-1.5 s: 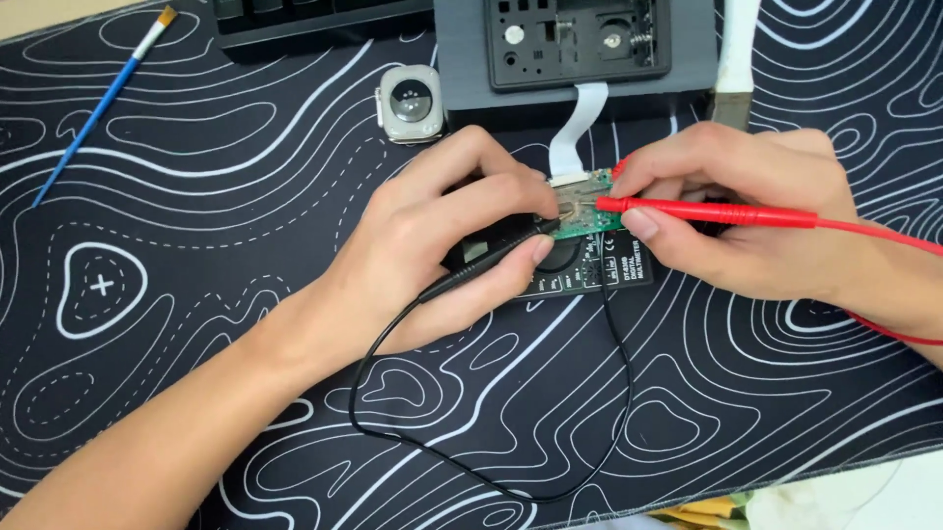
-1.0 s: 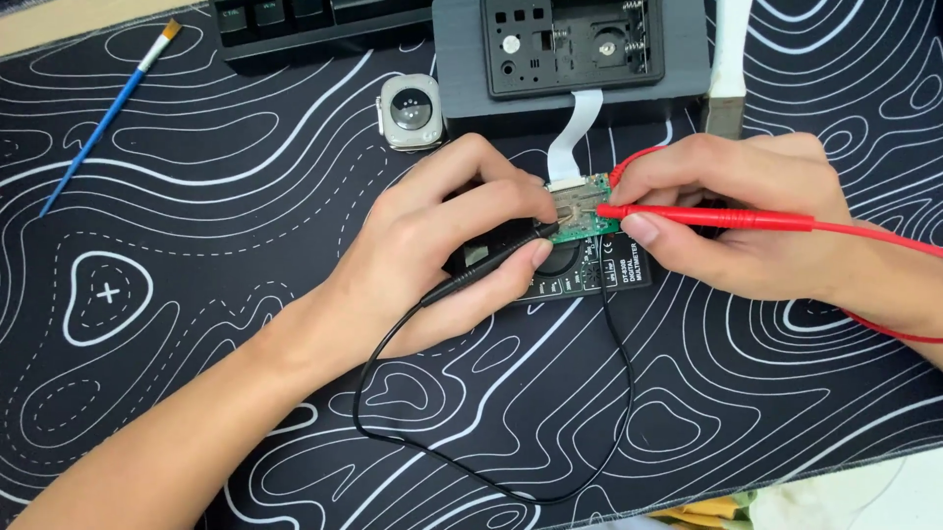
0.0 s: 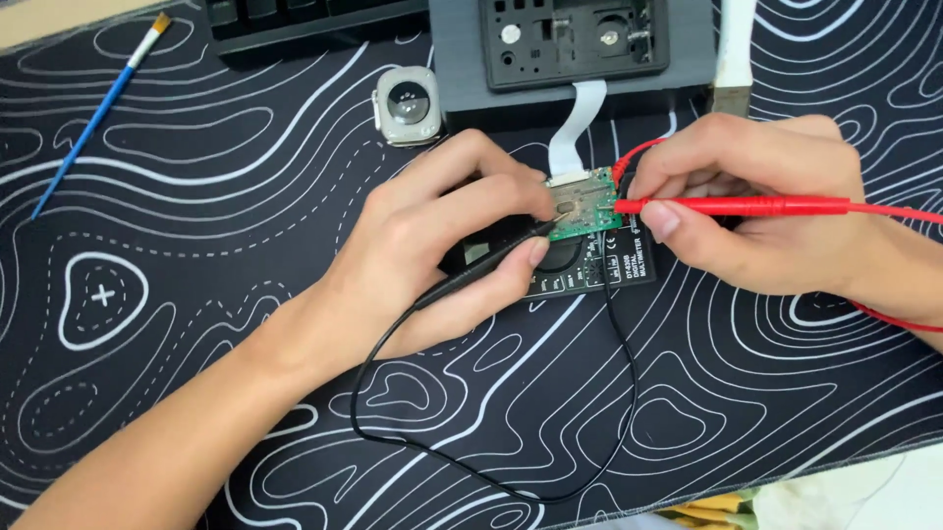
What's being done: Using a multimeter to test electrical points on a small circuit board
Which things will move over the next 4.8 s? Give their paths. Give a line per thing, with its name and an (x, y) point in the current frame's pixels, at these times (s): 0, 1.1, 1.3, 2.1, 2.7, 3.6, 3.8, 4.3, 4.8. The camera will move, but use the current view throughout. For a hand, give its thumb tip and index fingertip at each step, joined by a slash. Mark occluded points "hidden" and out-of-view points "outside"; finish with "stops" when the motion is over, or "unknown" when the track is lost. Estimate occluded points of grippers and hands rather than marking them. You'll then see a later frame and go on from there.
red multimeter probe: (732, 206) (707, 190) (701, 191) (706, 194) (695, 195) (691, 191) (697, 194) (680, 201) (694, 195)
right hand: (643, 206)/(640, 191) (627, 194)/(623, 187) (628, 195)/(622, 185) (629, 200)/(620, 186) (620, 205)/(614, 193) (625, 200)/(615, 188) (629, 199)/(620, 188) (620, 214)/(605, 195) (624, 201)/(620, 191)

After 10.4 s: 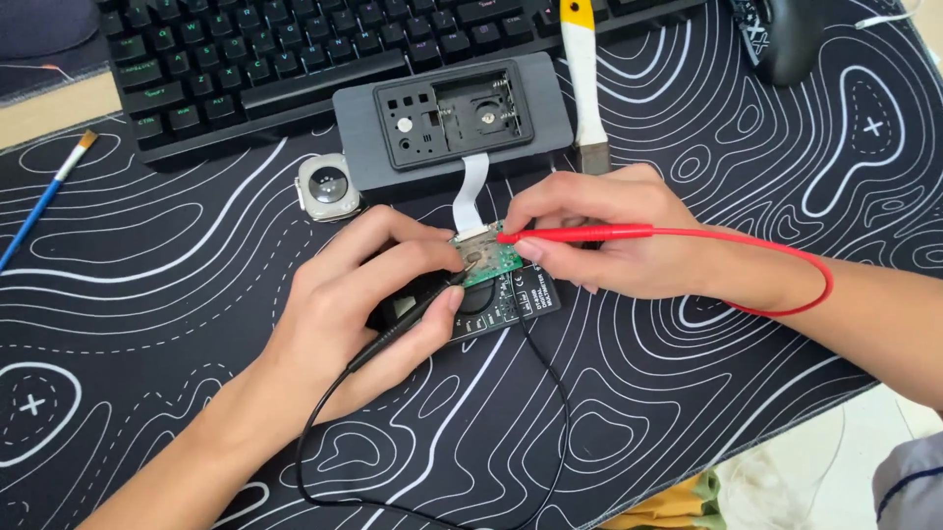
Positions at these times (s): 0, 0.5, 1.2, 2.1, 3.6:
red multimeter probe: (575, 234) (556, 237) (573, 230) (550, 235) (549, 242)
right hand: (519, 248)/(508, 232) (507, 256)/(490, 232) (519, 248)/(510, 232) (501, 254)/(483, 236) (504, 259)/(485, 238)

